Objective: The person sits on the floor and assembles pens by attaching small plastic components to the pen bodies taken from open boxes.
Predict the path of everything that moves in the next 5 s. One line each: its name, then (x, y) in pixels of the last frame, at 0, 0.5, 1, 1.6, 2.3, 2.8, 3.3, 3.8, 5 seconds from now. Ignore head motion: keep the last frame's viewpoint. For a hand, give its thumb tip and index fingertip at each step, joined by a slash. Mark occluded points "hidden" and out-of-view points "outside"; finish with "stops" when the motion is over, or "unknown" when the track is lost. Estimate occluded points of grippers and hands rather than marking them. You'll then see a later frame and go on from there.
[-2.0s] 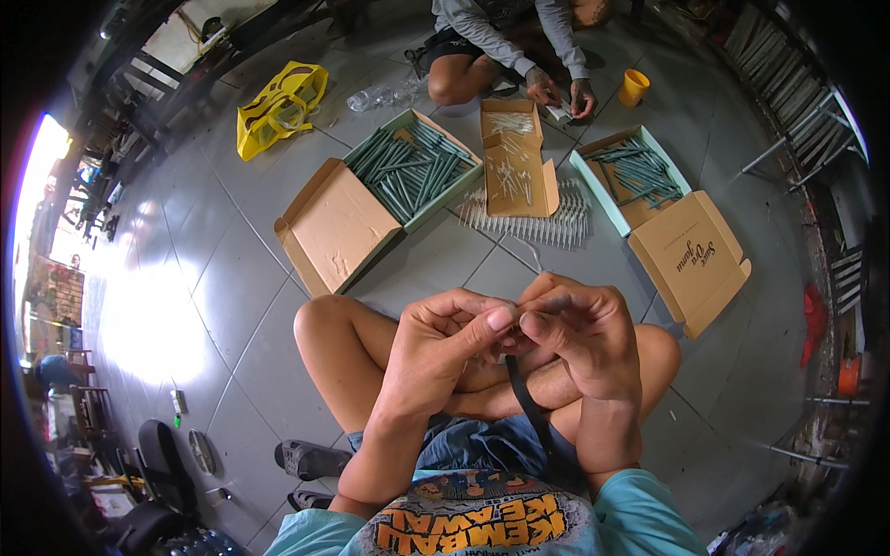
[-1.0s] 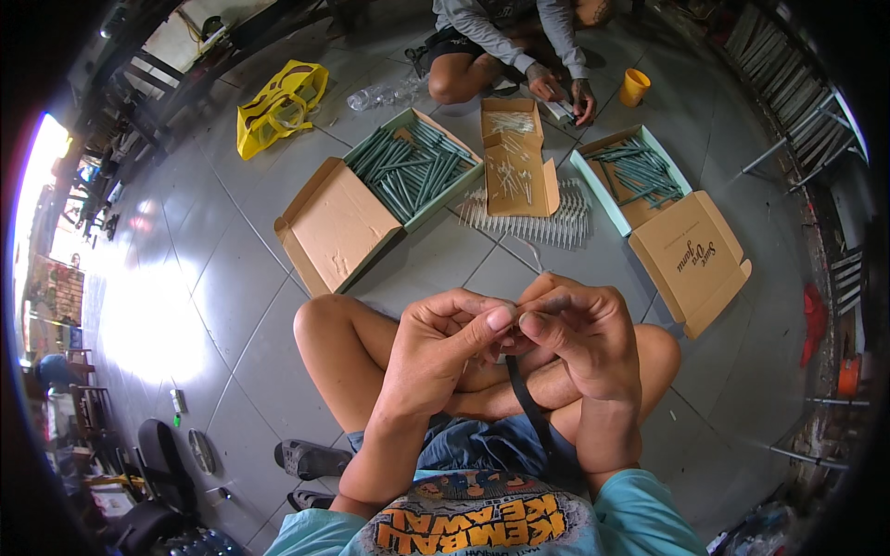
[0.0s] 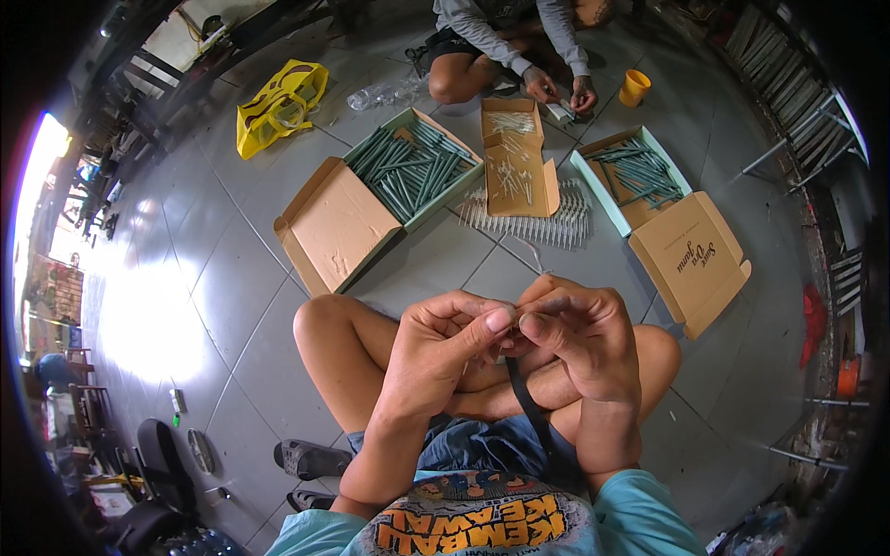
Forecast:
clear plastic pen tube: (515, 321) (515, 321) (516, 319) (514, 319) (514, 319) (515, 319) (513, 319) (512, 319) (463, 327)
left hand: (495, 314)/(505, 311) (493, 315)/(504, 311) (495, 312)/(506, 310) (492, 313)/(503, 311) (492, 314)/(503, 312) (493, 314)/(504, 310) (492, 313)/(503, 311) (492, 311)/(503, 309) (469, 333)/(467, 324)
right hand: (526, 326)/(517, 322) (526, 327)/(516, 324) (527, 325)/(518, 321) (524, 323)/(516, 322) (524, 324)/(516, 324) (525, 326)/(516, 322) (524, 325)/(515, 323) (524, 319)/(516, 321) (488, 329)/(491, 311)

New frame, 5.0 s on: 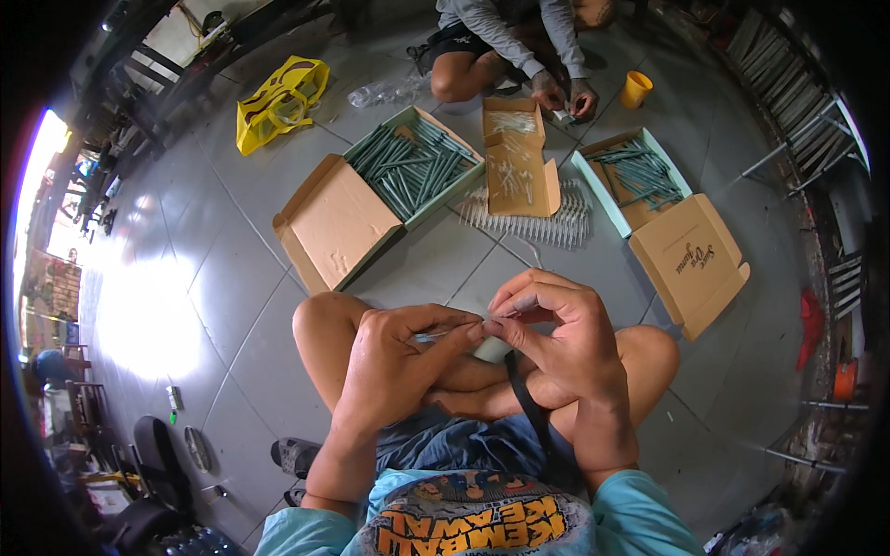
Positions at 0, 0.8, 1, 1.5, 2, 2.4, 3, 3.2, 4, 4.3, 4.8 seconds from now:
clear plastic pen tube: (466, 327) (417, 339) (405, 337) (423, 352) (439, 345) (466, 356) (481, 375) (491, 380) (501, 378) (508, 374) (507, 398)
left hand: (472, 332)/(469, 323) (424, 344)/(430, 342) (405, 337)/(401, 336) (404, 350)/(404, 338) (441, 349)/(441, 336) (457, 370)/(458, 360) (469, 383)/(471, 371) (469, 396)/(473, 382) (481, 396)/(483, 381) (475, 394)/(481, 384) (483, 425)/(489, 424)
right hand: (491, 329)/(494, 310) (488, 318)/(483, 318) (485, 329)/(479, 319) (448, 359)/(455, 353) (457, 356)/(456, 339) (457, 373)/(476, 334) (485, 369)/(488, 368) (503, 374)/(505, 373) (505, 374)/(511, 371) (486, 388)/(485, 375) (521, 386)/(526, 380)

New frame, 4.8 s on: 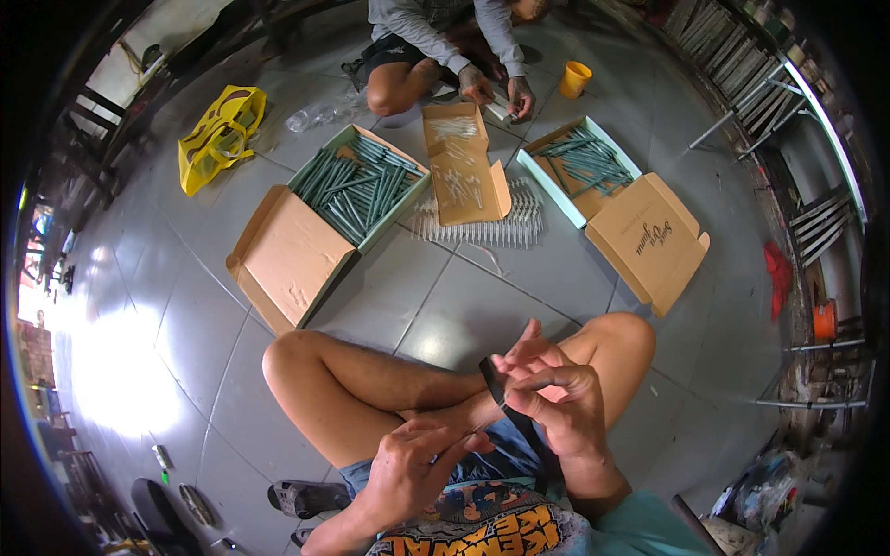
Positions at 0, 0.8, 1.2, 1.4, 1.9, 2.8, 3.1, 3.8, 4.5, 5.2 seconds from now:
clear plastic pen tube: (494, 414) (475, 388) (628, 291) (566, 314) (510, 343) (444, 423) (472, 355) (517, 339) (453, 394) (418, 394)
left hand: (475, 443)/(480, 441) (452, 410)/(455, 410) (420, 436)/(428, 435) (437, 398)/(420, 372) (486, 376)/(486, 371) (427, 450)/(428, 440) (451, 397)/(450, 389) (481, 385)/(467, 364) (430, 426)/(434, 424) (410, 424)/(415, 428)
right hand: (506, 401)/(509, 394) (465, 396)/(459, 393) (611, 301)/(595, 308) (557, 318)/(556, 325) (513, 348)/(510, 331) (592, 305)/(571, 312) (503, 349)/(483, 336) (498, 352)/(495, 353) (598, 315)/(566, 326) (605, 273)/(585, 286)

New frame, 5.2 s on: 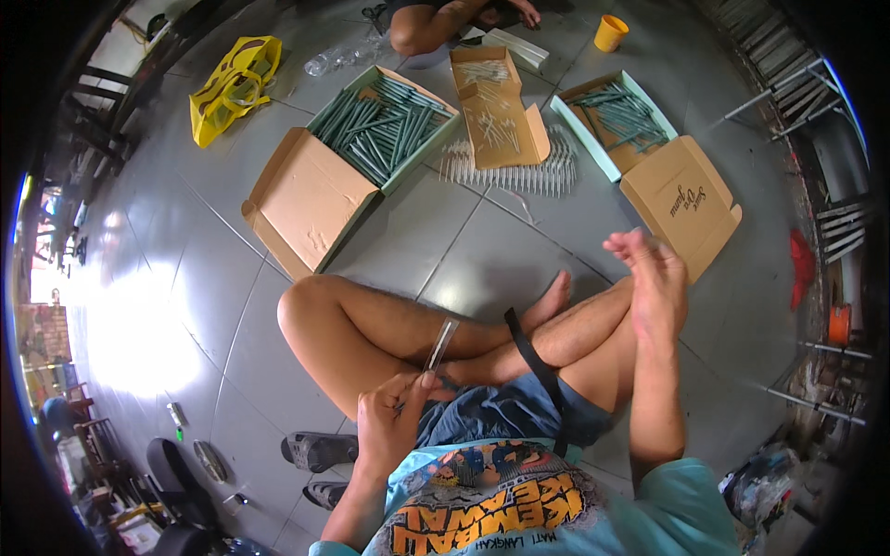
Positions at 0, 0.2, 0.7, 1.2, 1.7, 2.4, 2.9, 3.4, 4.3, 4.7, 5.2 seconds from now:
clear plastic pen tube: (441, 345) (471, 316) (689, 218) (545, 295) (489, 327) (473, 315) (480, 318) (512, 317) (527, 338) stops
left hand: (432, 377)/(436, 381) (448, 353)/(455, 354) (432, 386)/(431, 390) (519, 346)/(502, 304) (497, 332)/(489, 311) (461, 322)/(475, 299) (468, 326)/(478, 320) (497, 332)/(505, 309) (510, 337)/(516, 332) (510, 336)/(518, 327) (507, 331)/(516, 325)
right hand: (646, 227)/(623, 238) (563, 267)/(541, 279) (660, 223)/(637, 222) (572, 279)/(552, 281) (533, 306)/(502, 308) (496, 341)/(491, 332) (485, 356)/(467, 349) (540, 334)/(532, 325) (544, 348)/(532, 338) stops

